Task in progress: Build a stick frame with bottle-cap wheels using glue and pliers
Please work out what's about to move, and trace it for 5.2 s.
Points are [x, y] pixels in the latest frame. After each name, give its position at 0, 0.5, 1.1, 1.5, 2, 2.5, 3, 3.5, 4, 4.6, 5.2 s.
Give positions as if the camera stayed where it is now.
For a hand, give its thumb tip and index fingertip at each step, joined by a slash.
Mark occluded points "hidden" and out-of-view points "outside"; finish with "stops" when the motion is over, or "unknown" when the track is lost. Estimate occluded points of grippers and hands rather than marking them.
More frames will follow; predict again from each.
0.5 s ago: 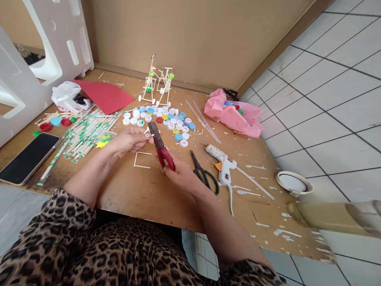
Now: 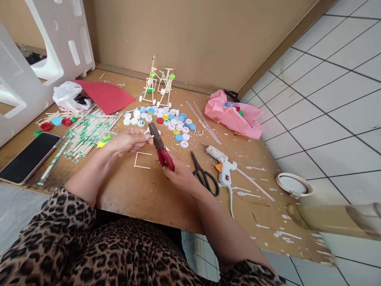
red-handled pliers: [162, 149] [157, 155] [164, 163] [163, 159] [164, 160] [165, 162] stops
pair of short wooden sticks: [148, 135] [144, 129] [140, 128] [144, 136] [148, 143] [156, 146] [153, 145] [152, 145] [154, 145] [156, 152] [156, 156]
left hand: [155, 137]/[150, 144] [147, 123]/[148, 130] [145, 120]/[144, 126] [153, 128]/[151, 130] [156, 136]/[155, 136] [165, 144]/[162, 143] [160, 142]/[157, 140] [160, 141]/[156, 141] [164, 144]/[158, 144] [166, 156]/[161, 152] [170, 159]/[164, 156]
right hand: [165, 168]/[156, 161] [161, 169]/[154, 159] [165, 175]/[165, 161] [164, 169]/[166, 155] [162, 164]/[164, 157] [149, 154]/[153, 163] [153, 158]/[151, 160] [152, 157]/[151, 160] [152, 156]/[153, 159] [146, 171]/[156, 133] [148, 168]/[150, 140]

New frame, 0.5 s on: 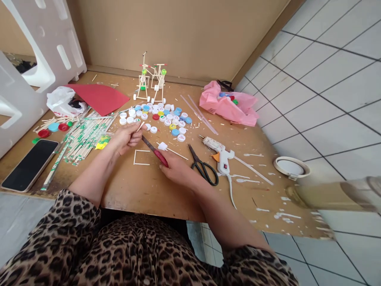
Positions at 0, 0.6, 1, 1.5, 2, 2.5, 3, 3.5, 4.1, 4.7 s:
red-handled pliers: [156, 152] [163, 159] [162, 154] [163, 155] [164, 158] stops
pair of short wooden sticks: [140, 127] [136, 126] [141, 134] [145, 141] [153, 143] [151, 142] [150, 142] [151, 142] [153, 149] [154, 152]
left hand: [142, 121]/[144, 127] [140, 118]/[141, 124] [149, 126]/[147, 128] [152, 133]/[152, 133] [162, 139]/[159, 139] [157, 138]/[153, 137] [157, 138]/[153, 138] [161, 140]/[155, 140] [164, 151]/[159, 148] [167, 154]/[162, 152]
right hand: [161, 164]/[153, 155] [165, 171]/[165, 156] [164, 164]/[165, 150] [161, 159]/[163, 152] [148, 151]/[151, 159] [152, 155]/[149, 157] [150, 154]/[150, 156] [150, 153]/[151, 156] [146, 168]/[153, 130] [148, 165]/[147, 137]

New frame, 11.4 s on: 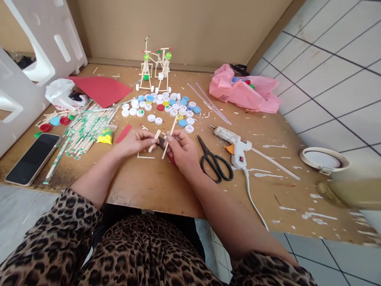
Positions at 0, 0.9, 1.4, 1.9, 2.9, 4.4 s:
pair of short wooden sticks: [154, 141] [98, 110] [95, 100] [91, 87] [116, 106] hidden
medium-length wooden stick: [170, 137] [170, 136] [168, 138] [167, 139] [162, 158] [169, 152]
pair of long wooden chopsticks: hidden hidden hidden [90, 119] [138, 135] [90, 101]
clear green-printed chopstick wrapper: hidden hidden hidden [91, 123] [141, 140] [137, 129]
left hand: [160, 142]/[156, 146] [105, 113]/[107, 117] [97, 127]/[95, 127] [98, 114]/[78, 116] [130, 95]/[132, 111] [55, 71]/[64, 77]
right hand: [163, 134]/[167, 137] [163, 136]/[167, 139] [162, 137]/[165, 141] [162, 139]/[164, 140] [145, 158]/[151, 165] [153, 145]/[156, 155]

